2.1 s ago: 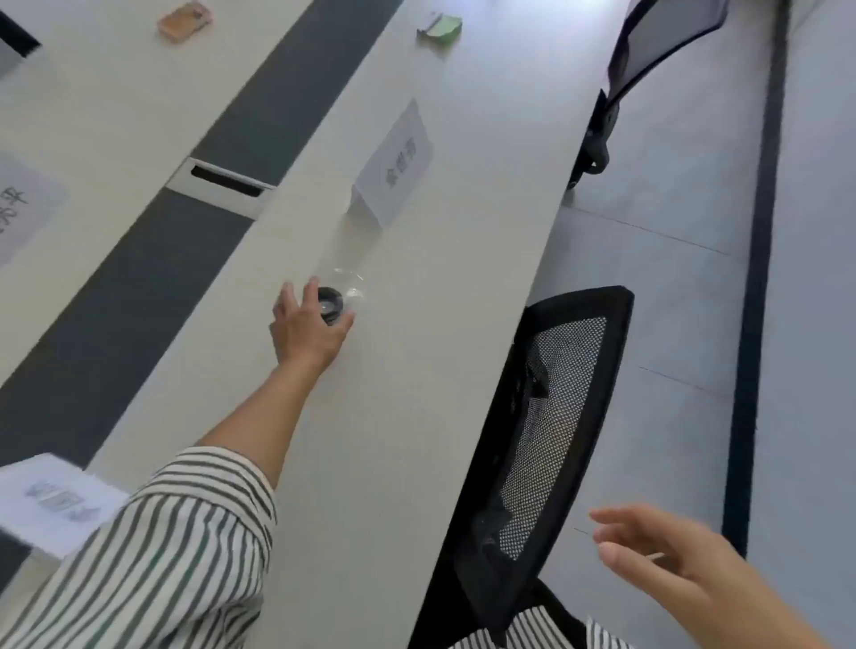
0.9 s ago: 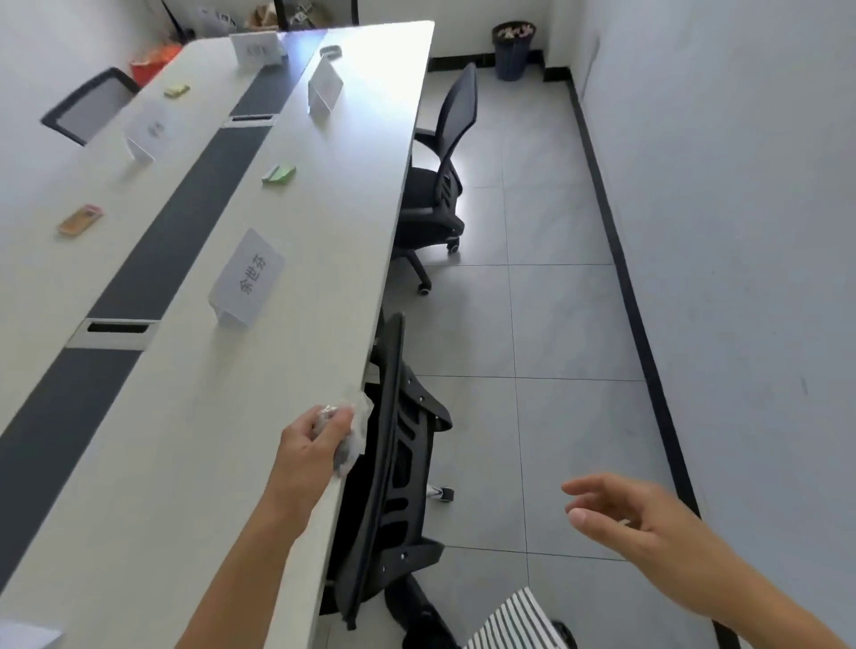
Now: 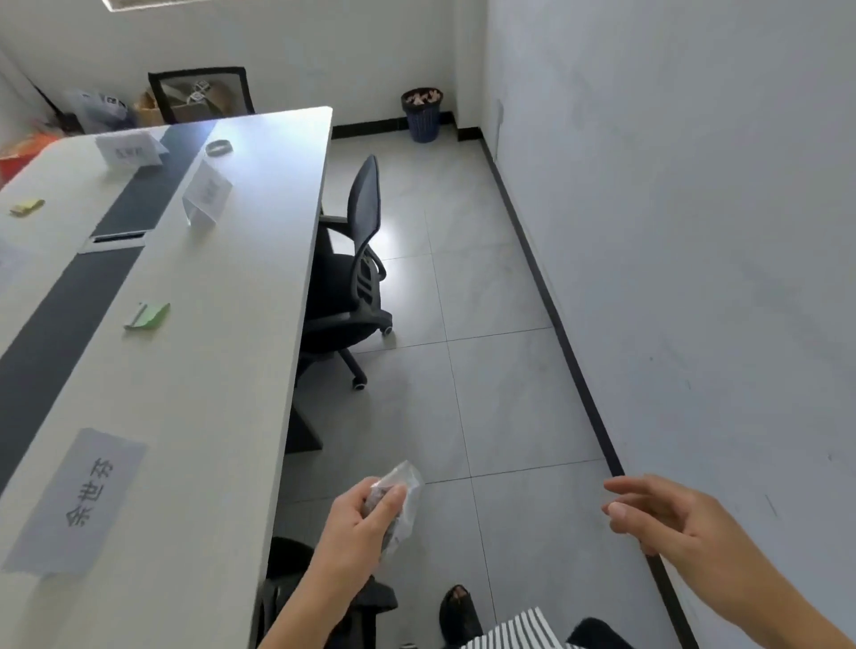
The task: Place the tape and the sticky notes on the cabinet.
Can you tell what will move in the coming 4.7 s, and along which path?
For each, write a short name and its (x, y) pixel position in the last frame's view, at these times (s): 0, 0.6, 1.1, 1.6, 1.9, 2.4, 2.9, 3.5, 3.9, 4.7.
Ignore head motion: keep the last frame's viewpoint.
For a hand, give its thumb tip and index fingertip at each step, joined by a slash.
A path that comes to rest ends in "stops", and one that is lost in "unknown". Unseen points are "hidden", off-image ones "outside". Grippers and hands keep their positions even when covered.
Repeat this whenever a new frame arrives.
dark round item in clear plastic bag: (393, 508) (370, 291) (257, 302) (148, 308) (162, 340) (154, 336) (165, 306) (321, 219) (409, 164) (407, 72)
green sticky note pad: (148, 317) (148, 317) (148, 317) (148, 317) (140, 319) (143, 306) (221, 234) (417, 180) (517, 152) (491, 73)
left hand: (405, 482)/(404, 510) (371, 277)/(379, 289) (247, 282)/(260, 301) (136, 295)/(153, 305) (150, 343)/(160, 336) (135, 331)/(152, 336) (148, 291)/(166, 307) (317, 208)/(321, 225) (415, 154)/(419, 167) (413, 61)/(412, 77)
right hand: (610, 521)/(600, 500) (509, 257)/(502, 255) (341, 214)/(335, 216) (188, 267)/(187, 269) (124, 318)/(129, 305) (118, 301)/(121, 308) (184, 225)/(192, 230) (401, 168)/(406, 182) (497, 136)/(498, 146) (474, 52)/(477, 75)

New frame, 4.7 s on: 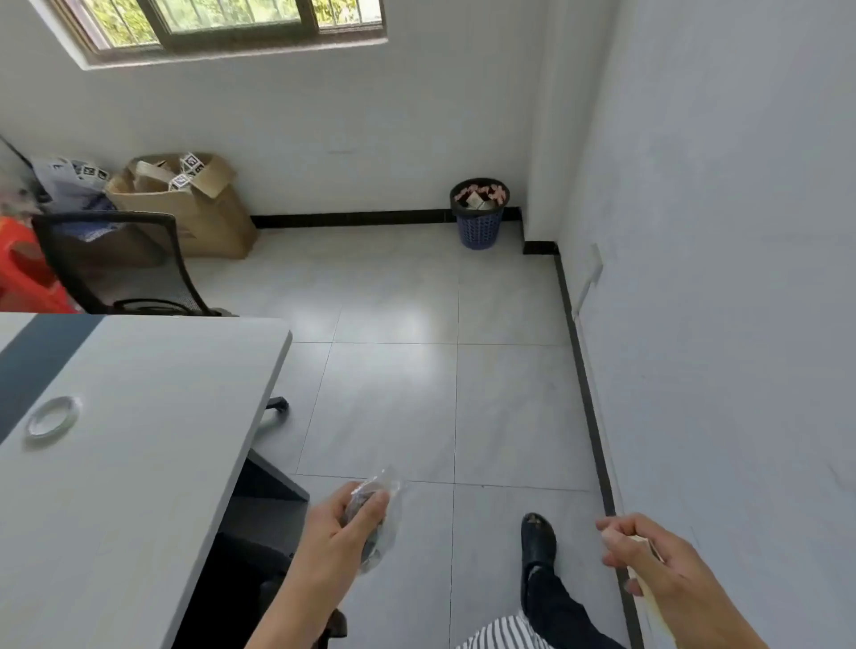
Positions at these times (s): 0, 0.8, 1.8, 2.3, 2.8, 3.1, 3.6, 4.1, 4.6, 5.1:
dark round item in clear plastic bag: (373, 522) (201, 344) (138, 365) (111, 361) (107, 342) (176, 352) (378, 322) (546, 433) outside hidden
green sticky note pad: (645, 562) (344, 263) (146, 344) (54, 381) (151, 319) (181, 318) (244, 329) (319, 477) outside hidden
white tape roll: (52, 419) (52, 419) (52, 419) (25, 402) (121, 342) (183, 344) (378, 320) (544, 429) outside hidden
left hand: (395, 488)/(392, 511) (199, 331)/(205, 342) (107, 368)/(145, 374) (76, 365)/(103, 370) (42, 352)/(88, 358) (144, 371)/(153, 368) (369, 353)/(382, 330) (559, 492)/(558, 461) outside unknown
right hand: (603, 545)/(595, 553) (304, 254)/(319, 271) (77, 404)/(44, 411) (56, 386)/(52, 387) (151, 319)/(143, 320) (206, 307)/(188, 322) (260, 320)/(267, 339) (354, 478)/(359, 475) outside unknown

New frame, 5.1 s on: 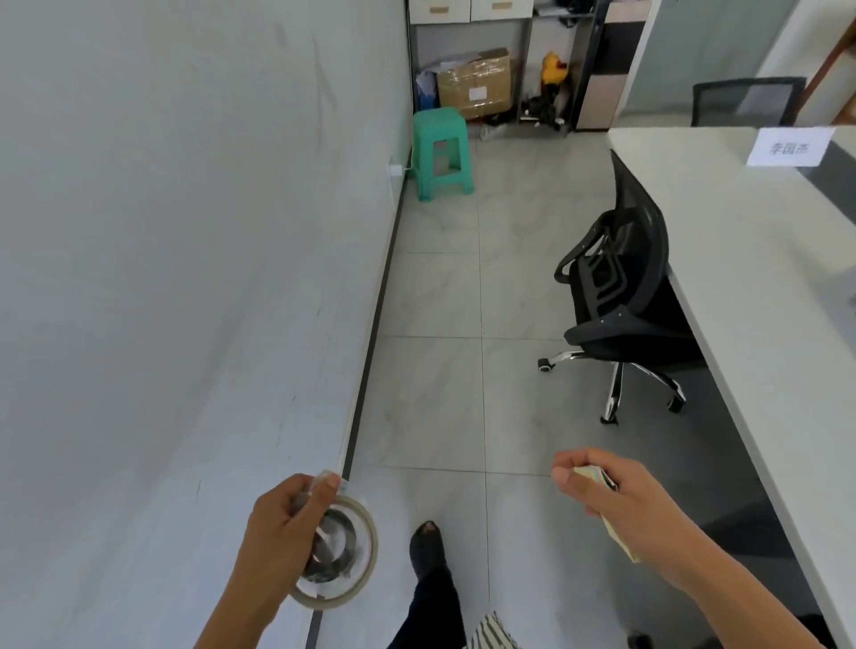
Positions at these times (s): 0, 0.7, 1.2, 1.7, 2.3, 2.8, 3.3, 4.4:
dark round item in clear plastic bag: (329, 542) (410, 154) (417, 86) (439, 32) (470, 1) outside outside outside
green sticky note pad: (603, 498) (533, 151) (500, 76) (504, 17) outside outside outside outside
white tape roll: (330, 551) (407, 180) (414, 107) (436, 49) (468, 14) outside outside outside
left hand: (331, 472)/(334, 510) (408, 172)/(403, 191) (411, 109)/(409, 123) (439, 52)/(435, 65) (466, 23)/(463, 31) outside/(473, 4) outside outside
right hand: (554, 472)/(549, 472) (519, 194)/(519, 193) (491, 110)/(491, 111) (499, 56)/(502, 58) (518, 15)/(518, 17) outside outside outside

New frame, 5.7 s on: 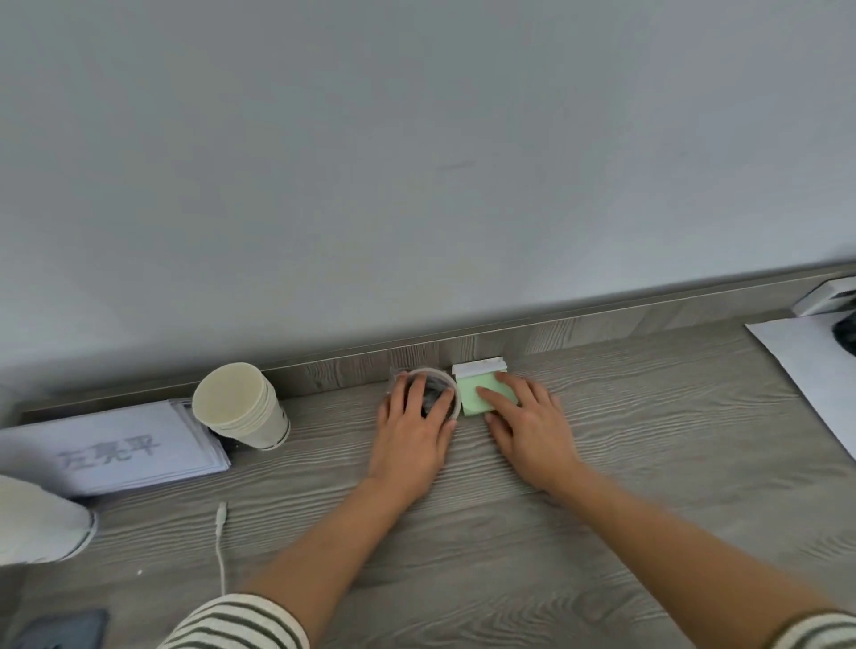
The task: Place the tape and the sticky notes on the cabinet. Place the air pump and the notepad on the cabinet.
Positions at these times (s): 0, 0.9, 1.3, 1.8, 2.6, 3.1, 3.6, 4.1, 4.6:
dark round item in clear plastic bag: (429, 397) (568, 510) hidden hidden hidden hidden hidden hidden hidden
green sticky note pad: (483, 388) (627, 479) hidden hidden hidden hidden hidden hidden hidden
white tape roll: (429, 396) (568, 510) hidden hidden hidden hidden hidden hidden hidden
left hand: (449, 419)/(442, 397) outside outside outside unknown
right hand: (490, 420)/(485, 403) outside outside unknown

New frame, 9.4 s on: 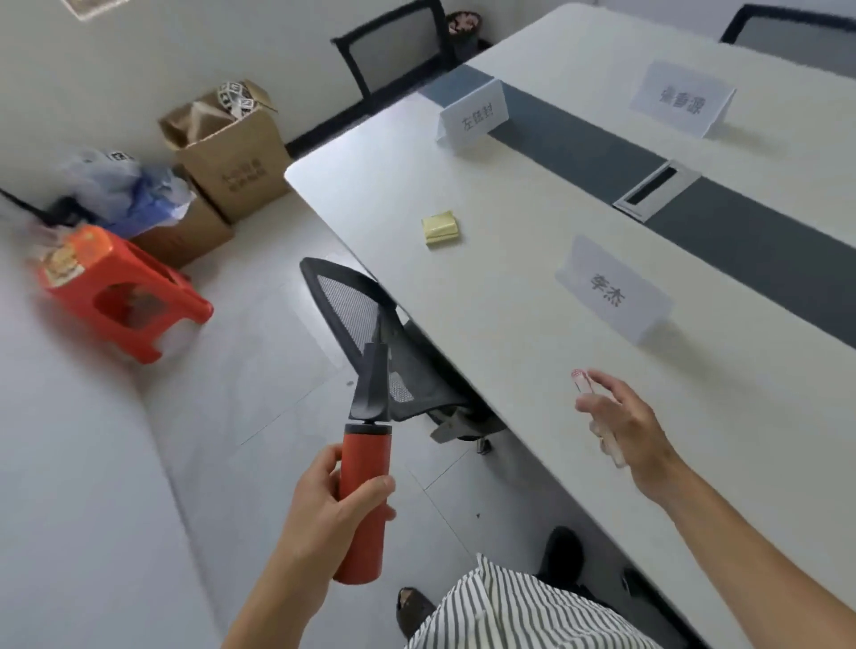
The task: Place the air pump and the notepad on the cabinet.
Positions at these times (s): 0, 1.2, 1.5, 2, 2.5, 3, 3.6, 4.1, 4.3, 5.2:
red and black air pump: (366, 448) outside (64, 234) (168, 103) (285, 93) (328, 100) (331, 82) (312, 58) (305, 51) (257, 88)
small colorful spiral notepad: (599, 418) (152, 264) (202, 221) (239, 172) (298, 114) (331, 121) (331, 103) (321, 76) (317, 64) (207, 129)
yellow sticky note pad: (440, 227) (440, 227) (440, 227) (440, 227) (440, 227) (444, 224) (336, 50) (316, 61) (309, 55) (193, 127)
left hand: (394, 489)/(375, 468) (3, 327)/(11, 333) (72, 237)/(77, 245) (166, 115)/(173, 118) (279, 103)/(292, 108) (318, 109)/(329, 116) (324, 89)/(337, 99) (307, 64)/(320, 80) (301, 57)/(313, 70) (240, 97)/(252, 93)
right hand: (577, 396)/(577, 372) (117, 238)/(135, 239) (174, 190)/(200, 201) (249, 145)/(245, 138) (309, 93)/(317, 101) (428, 211)/(453, 228) (319, 49)/(348, 37) (291, 57)/(329, 50) (307, 41)/(324, 42) (231, 100)/(232, 115)

